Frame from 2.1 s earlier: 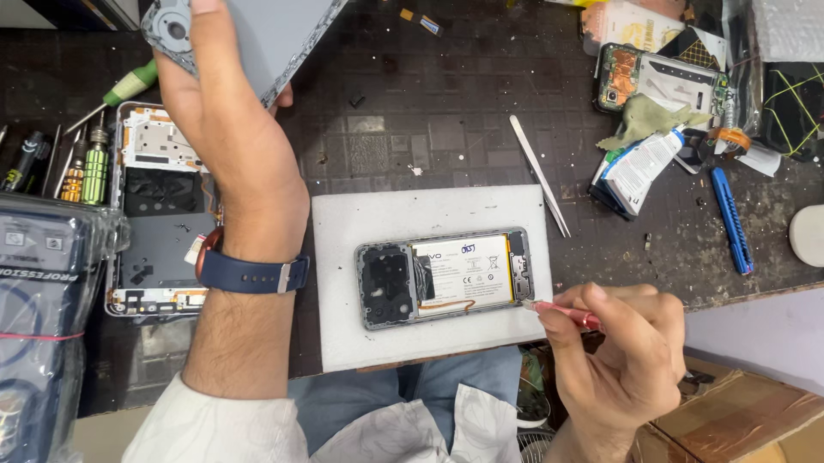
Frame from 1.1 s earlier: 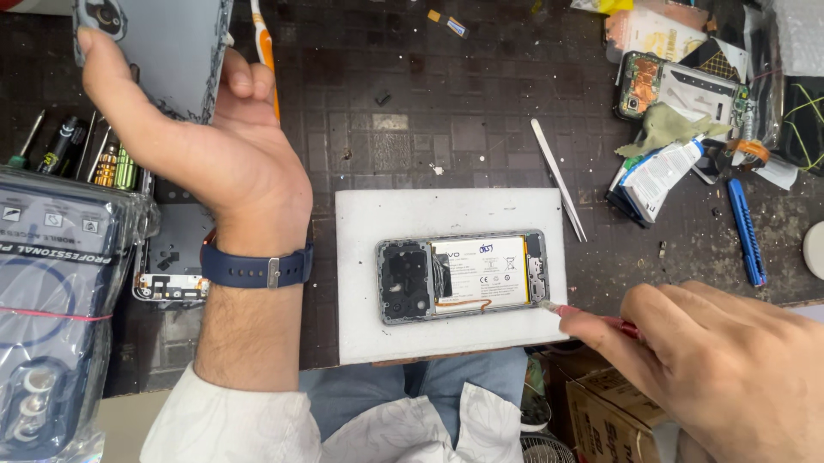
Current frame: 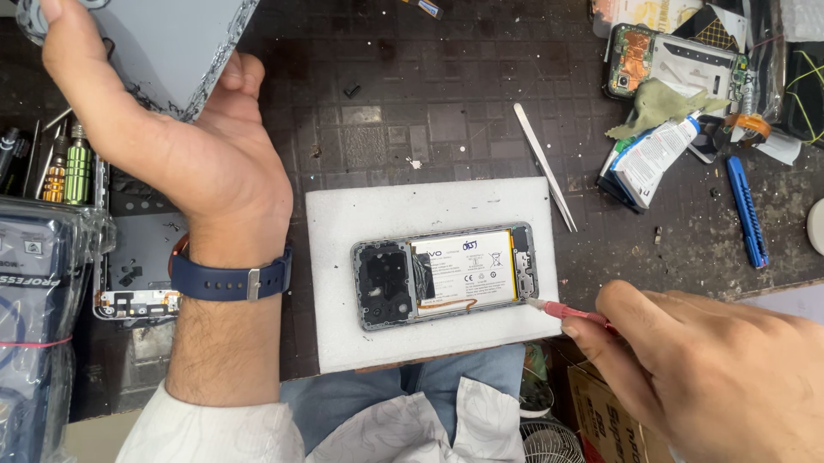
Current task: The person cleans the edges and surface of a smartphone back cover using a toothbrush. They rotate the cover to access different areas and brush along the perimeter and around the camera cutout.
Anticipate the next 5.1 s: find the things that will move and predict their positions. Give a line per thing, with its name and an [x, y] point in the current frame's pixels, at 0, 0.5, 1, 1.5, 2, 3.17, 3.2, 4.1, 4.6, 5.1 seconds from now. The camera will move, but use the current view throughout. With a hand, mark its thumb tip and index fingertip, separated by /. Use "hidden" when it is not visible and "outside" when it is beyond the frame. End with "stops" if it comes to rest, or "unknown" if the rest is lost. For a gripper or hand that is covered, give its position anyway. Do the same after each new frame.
grey phone back cover: [157, 32] [195, 32] [341, 14] [460, 93] [459, 254] [447, 268] [448, 269] [446, 263] [446, 257] [452, 256]
pink precision screwdriver: [590, 318] [596, 304] [555, 21] [506, 40] [508, 46] stops
left hand: [73, 59]/[146, 30] [107, 43]/[178, 28] [251, 7]/[287, 16] [394, 45]/[411, 52] [457, 200]/[399, 188] [446, 213]/[374, 190] [446, 212]/[375, 191] [445, 217]/[368, 191] [448, 216]/[371, 195] [450, 213]/[370, 191]
right hand: [588, 340]/[635, 338] [589, 303]/[625, 310] outside/[583, 26] [568, 40]/[574, 32] [469, 163]/[469, 183] [478, 199]/[486, 199] [477, 199]/[485, 200] [486, 203]/[491, 204] [494, 198]/[494, 198] [523, 203]/[539, 211]

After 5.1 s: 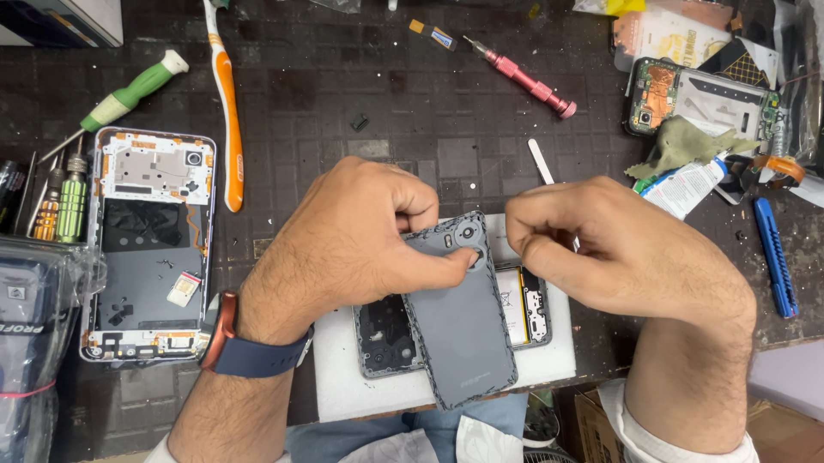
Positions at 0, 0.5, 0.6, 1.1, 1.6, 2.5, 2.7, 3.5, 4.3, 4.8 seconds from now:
grey phone back cover: [458, 313] [461, 312] [460, 312] [479, 285] [507, 231] [508, 235] [510, 244] [513, 236] stops
left hand: [459, 262]/[372, 242] [461, 260]/[374, 239] [464, 260]/[374, 239] [470, 237]/[386, 237] [446, 159]/[432, 156] [442, 169]/[436, 172] [446, 180]/[433, 182] [425, 175]/[414, 185] [447, 160]/[437, 153] [439, 155]/[437, 151]
right hand: [537, 253]/[555, 262] [495, 239]/[496, 235] [500, 241]/[500, 239] [504, 203]/[511, 224] [504, 209]/[495, 203] [519, 205]/[505, 203] [524, 213]/[506, 211] [531, 208]/[521, 209] [529, 215]/[512, 207] [532, 208]/[514, 201]

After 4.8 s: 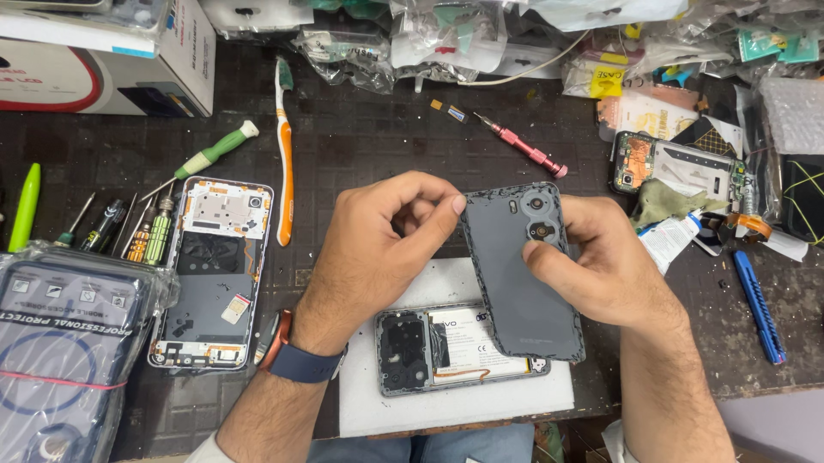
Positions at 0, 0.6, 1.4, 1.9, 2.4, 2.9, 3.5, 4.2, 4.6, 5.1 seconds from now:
grey phone back cover: [521, 273] [523, 287] [521, 277] [519, 274] [517, 286] [517, 298] [471, 214] [519, 310] [541, 314] [539, 316]
left hand: [458, 206]/[456, 204] [452, 232]/[437, 240] [420, 176]/[422, 201] [424, 159]/[426, 141] [482, 231]/[480, 208] [474, 235]/[470, 228] [367, 159]/[369, 165] [494, 272]/[474, 264] [500, 288]/[485, 279] [501, 290]/[487, 279]
right hand: [533, 251]/[519, 245] [526, 260]/[519, 260] [535, 256]/[529, 257] [532, 253]/[524, 253] [522, 266]/[519, 266] [512, 278]/[513, 280] [544, 265]/[535, 241] [540, 238]/[538, 248] [547, 254]/[541, 256] [558, 263]/[540, 260]

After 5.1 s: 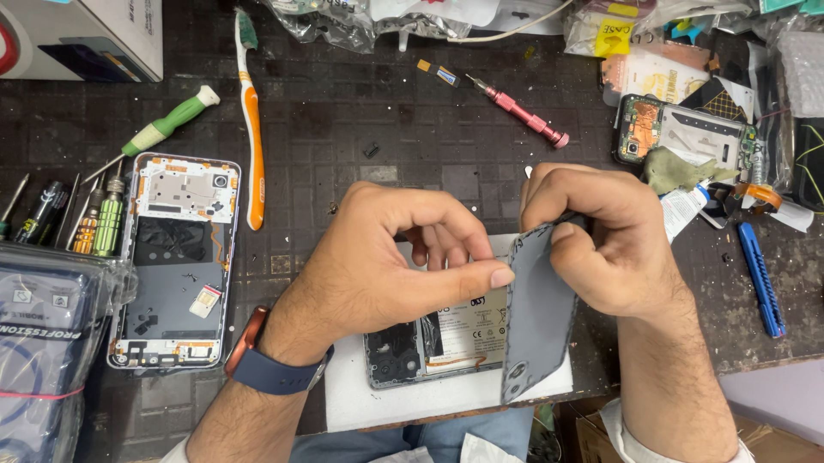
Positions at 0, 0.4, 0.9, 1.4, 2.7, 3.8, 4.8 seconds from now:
grey phone back cover: [542, 306] [539, 304] [541, 306] [545, 305] [508, 307] [466, 286] [465, 279]
left hand: [500, 279]/[484, 266] [503, 281]/[483, 267] [503, 286]/[486, 269] [501, 291]/[484, 271] [502, 261]/[480, 252] [463, 199]/[445, 226] [457, 191]/[436, 218]
right hand: [563, 244]/[543, 241] [550, 246]/[548, 243] [557, 254]/[552, 251] [555, 258]/[552, 255] [544, 250]/[517, 234] [525, 216]/[519, 223] [551, 204]/[537, 217]

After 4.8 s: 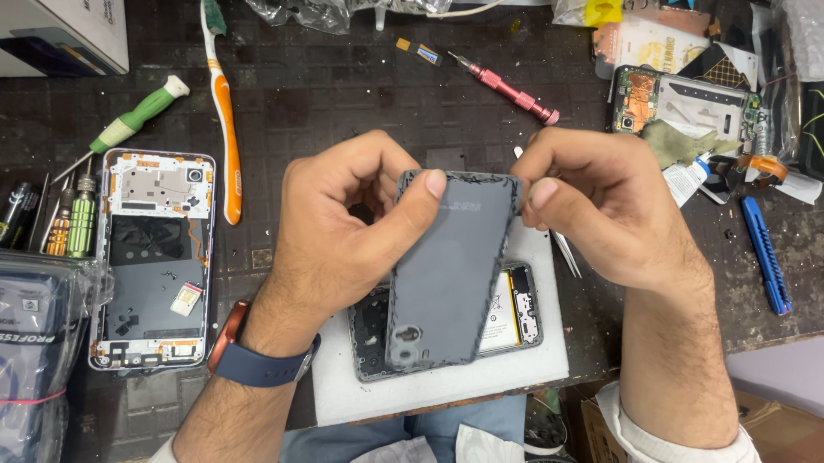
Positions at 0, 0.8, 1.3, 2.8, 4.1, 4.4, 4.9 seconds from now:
grey phone back cover: [449, 270] [485, 239] [513, 229] [504, 222] [530, 227] [520, 263] [524, 356]
left hand: [437, 178]/[417, 207] [431, 168]/[437, 195] [456, 213]/[450, 221] [443, 227]/[431, 227] [470, 221]/[457, 245] [460, 252]/[416, 269] [468, 350]/[445, 365]
right hand: [538, 189]/[524, 203] [564, 149]/[566, 171] [596, 130]/[591, 158] [582, 130]/[594, 167] [619, 120]/[621, 150] [599, 160]/[600, 185] [561, 267]/[571, 288]

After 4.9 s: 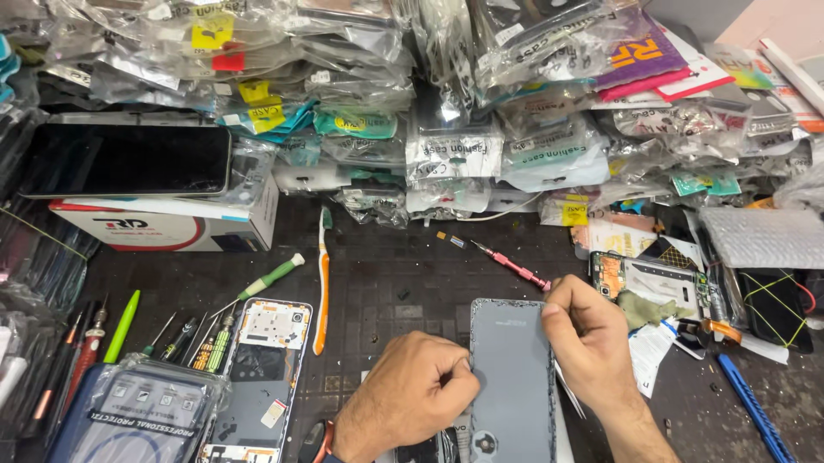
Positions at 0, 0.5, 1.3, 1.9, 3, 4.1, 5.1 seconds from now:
grey phone back cover: [514, 383] [520, 374] [507, 311] [533, 294] [527, 298] [523, 286] [528, 279]
left hand: [465, 376]/[446, 390] [478, 361]/[444, 376] [451, 295]/[424, 310] [480, 271]/[472, 278] [471, 283]/[467, 283] [469, 284]/[465, 284] [469, 257]/[466, 259]
right hand: [544, 308]/[554, 325] [554, 285]/[562, 304] [569, 219]/[577, 245] [598, 206]/[603, 240] [584, 210]/[588, 244] [584, 206]/[587, 239] [594, 201]/[596, 231]

